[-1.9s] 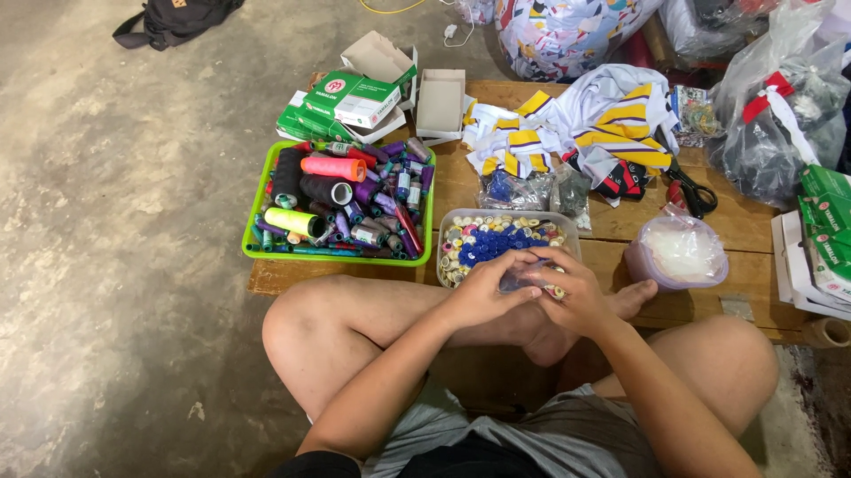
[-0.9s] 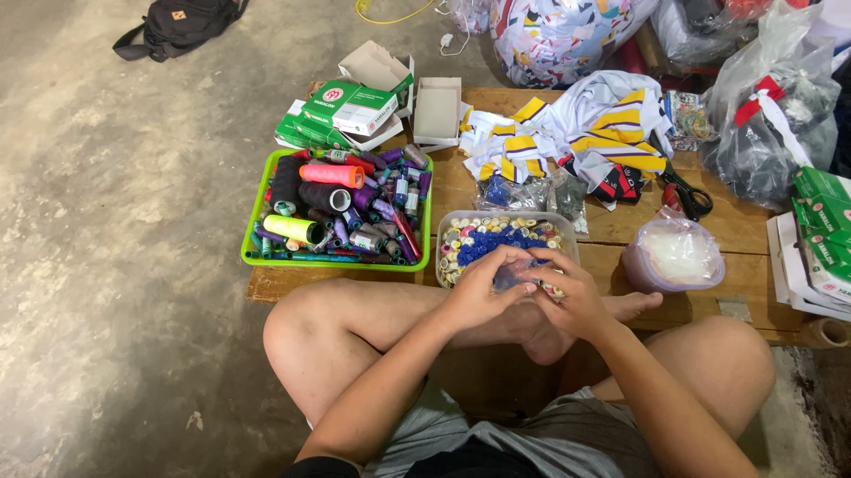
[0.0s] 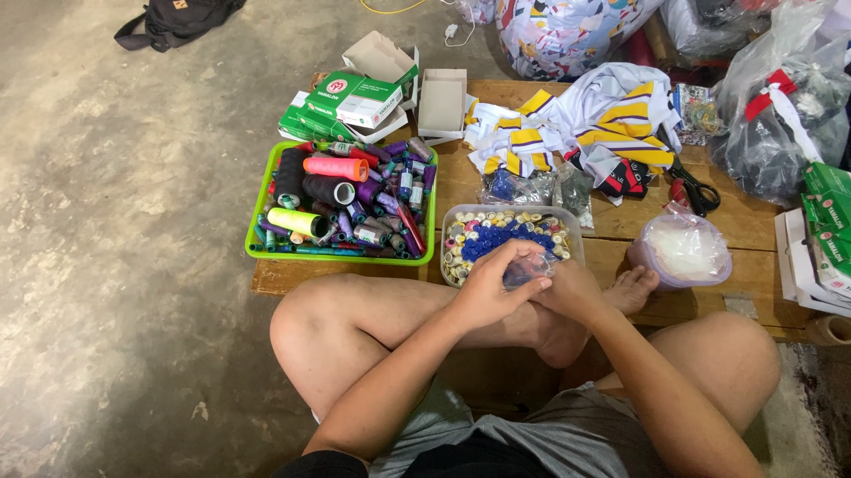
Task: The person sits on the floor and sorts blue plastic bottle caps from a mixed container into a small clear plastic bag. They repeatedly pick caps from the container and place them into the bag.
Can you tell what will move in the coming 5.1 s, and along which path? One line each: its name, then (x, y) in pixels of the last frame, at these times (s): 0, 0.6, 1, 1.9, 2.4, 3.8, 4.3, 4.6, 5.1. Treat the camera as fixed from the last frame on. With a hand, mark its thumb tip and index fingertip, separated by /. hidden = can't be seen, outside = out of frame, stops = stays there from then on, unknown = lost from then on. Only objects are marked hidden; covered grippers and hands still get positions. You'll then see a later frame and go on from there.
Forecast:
small clear plastic bag: (528, 270) (517, 258) (556, 275) (550, 268) (539, 268) (502, 257) (501, 254) (507, 261) (508, 260)
left hand: (550, 284)/(546, 250) (538, 268)/(534, 237) (578, 291)/(575, 257) (577, 281)/(570, 245) (565, 278)/(558, 246) (526, 268)/(521, 241) (524, 265)/(518, 239) (529, 272)/(525, 246) (527, 268)/(522, 246)
right hand: (529, 284)/(540, 286) (521, 285)/(531, 289) (554, 248)/(545, 239) (602, 232)/(599, 238) (615, 217)/(604, 252) (538, 300)/(533, 289) (540, 304)/(541, 306) (542, 306)/(545, 306) (540, 287)/(539, 268)

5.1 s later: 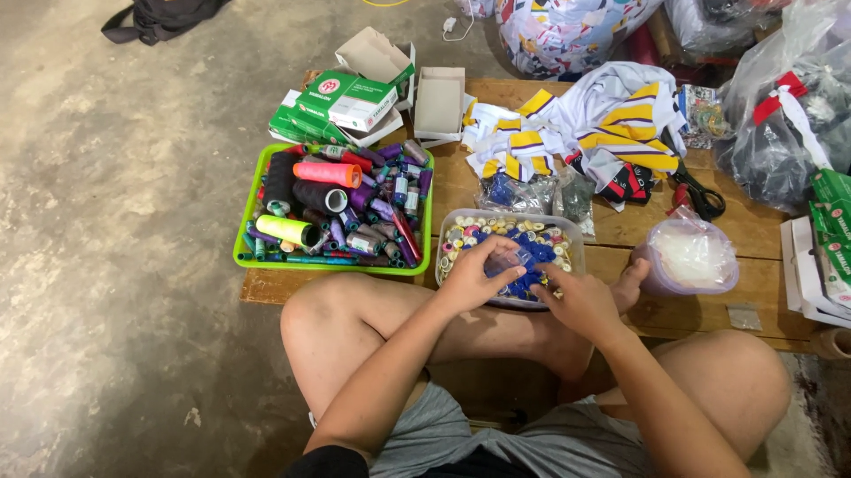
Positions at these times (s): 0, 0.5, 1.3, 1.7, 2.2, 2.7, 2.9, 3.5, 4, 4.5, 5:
left hand: (523, 272)/(519, 249) (529, 290)/(529, 263) (529, 269)/(522, 247) (529, 258)/(520, 237) (521, 269)/(519, 242) (519, 264)/(513, 238) (515, 262)/(509, 238) (521, 263)/(517, 238) (518, 260)/(514, 236) (520, 262)/(517, 242) (524, 265)/(519, 243)
right hand: (537, 290)/(536, 270) (535, 293)/(540, 287) (564, 250)/(555, 243) (555, 254)/(553, 244) (550, 254)/(560, 241) (548, 248)/(538, 239) (528, 261)/(522, 256) (515, 262)/(517, 266) (535, 249)/(534, 240) stops

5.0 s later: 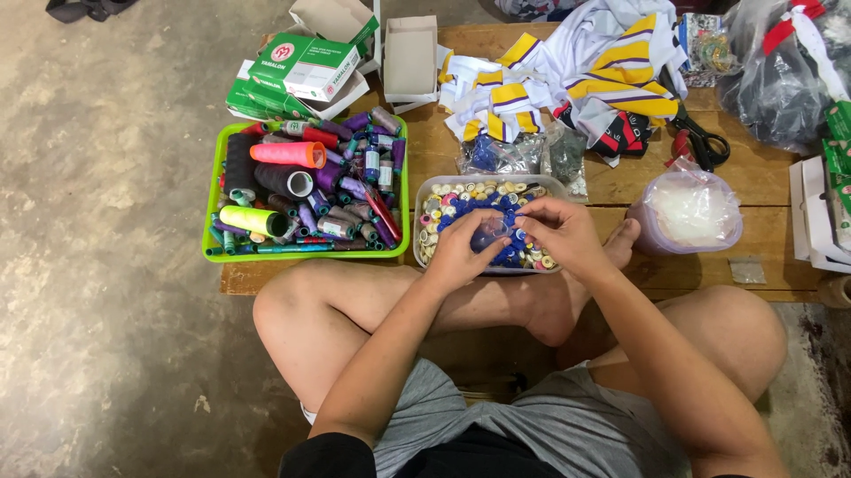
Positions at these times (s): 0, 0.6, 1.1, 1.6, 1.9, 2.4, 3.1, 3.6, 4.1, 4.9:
small clear plastic bag: (493, 231) (493, 233) (494, 232) (495, 235) (495, 232) (460, 211) (479, 214) (486, 216) (494, 224) (492, 225)
left hand: (508, 240)/(502, 216) (509, 242)/(504, 216) (508, 244)/(503, 218) (509, 243)/(503, 216) (509, 242)/(503, 215) (472, 208)/(466, 188) (492, 217)/(482, 192) (497, 223)/(488, 195) (502, 235)/(498, 210) (501, 235)/(498, 211)
right hand: (520, 221)/(521, 211) (513, 226)/(511, 215) (511, 229)/(509, 218) (534, 217)/(519, 200) (522, 231)/(500, 203) (528, 228)/(515, 212) (503, 222)/(496, 212) (513, 212)/(511, 202) (505, 215)/(508, 204) (508, 224)/(507, 201)

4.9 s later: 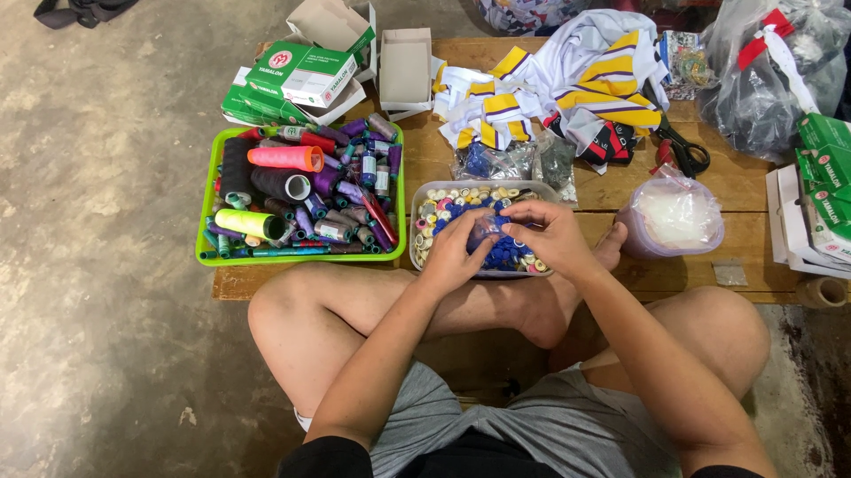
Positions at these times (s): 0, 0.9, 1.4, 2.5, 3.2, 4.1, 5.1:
small clear plastic bag: (487, 228) (487, 229) (490, 230) (490, 234) (490, 237) (513, 231) (503, 230)
left hand: (495, 238)/(492, 215) (495, 240)/(495, 212) (497, 240)/(497, 213) (501, 241)/(499, 216) (500, 246)/(497, 217) (497, 247)/(498, 219) (501, 244)/(498, 196)
right hand: (502, 227)/(501, 206) (506, 224)/(502, 210) (510, 218)/(508, 208) (509, 221)/(506, 205) (596, 235)/(604, 223) (537, 219)/(538, 202) (520, 232)/(537, 219)

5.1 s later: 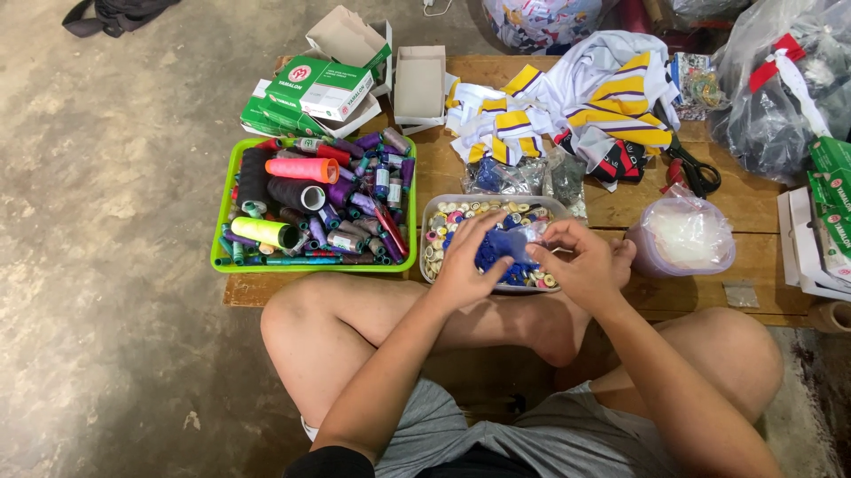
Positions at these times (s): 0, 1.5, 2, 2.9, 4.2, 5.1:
small clear plastic bag: (512, 244) (487, 242) (491, 242) (482, 238) (499, 238) (517, 243)
left hand: (510, 258)/(508, 210) (511, 248)/(499, 214) (512, 245)/(502, 215) (506, 238)/(494, 212) (514, 240)/(515, 223) (520, 241)/(531, 235)
right hand: (529, 246)/(546, 234) (611, 218)/(617, 226) (625, 246)/(623, 267) (544, 257)/(535, 230) (536, 233)/(534, 223) (534, 230)/(539, 222)

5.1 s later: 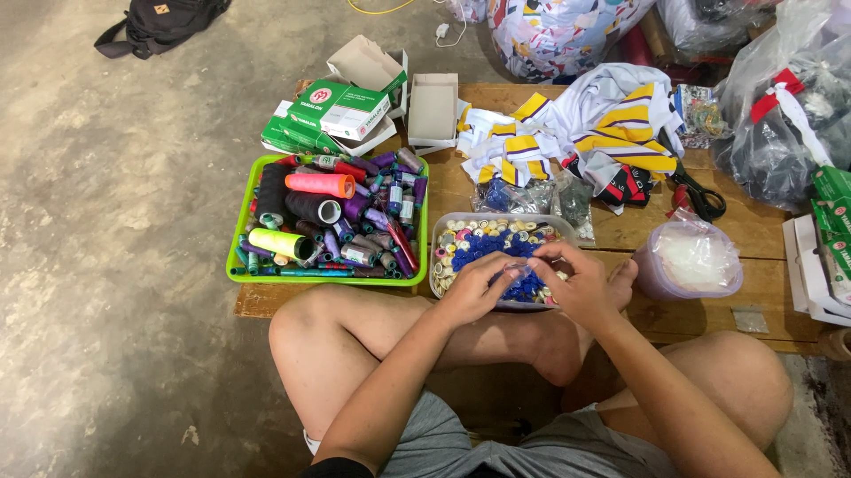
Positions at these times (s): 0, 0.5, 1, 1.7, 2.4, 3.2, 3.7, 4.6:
small clear plastic bag: (513, 272) (516, 274) (512, 274) (503, 270) (485, 243) (504, 255) (505, 256) (497, 258)
left hand: (516, 270)/(527, 265) (517, 271)/(526, 271) (515, 268)/(520, 253) (513, 264)/(521, 247) (494, 248)/(489, 238) (502, 261)/(501, 259) (495, 256)/(502, 246) (505, 264)/(502, 252)
right hand: (531, 260)/(536, 252) (525, 265)/(522, 265) (528, 270)/(521, 260) (515, 271)/(520, 259) (526, 274)/(521, 257) (516, 269)/(513, 244) (531, 248)/(525, 244) (527, 262)/(521, 258)

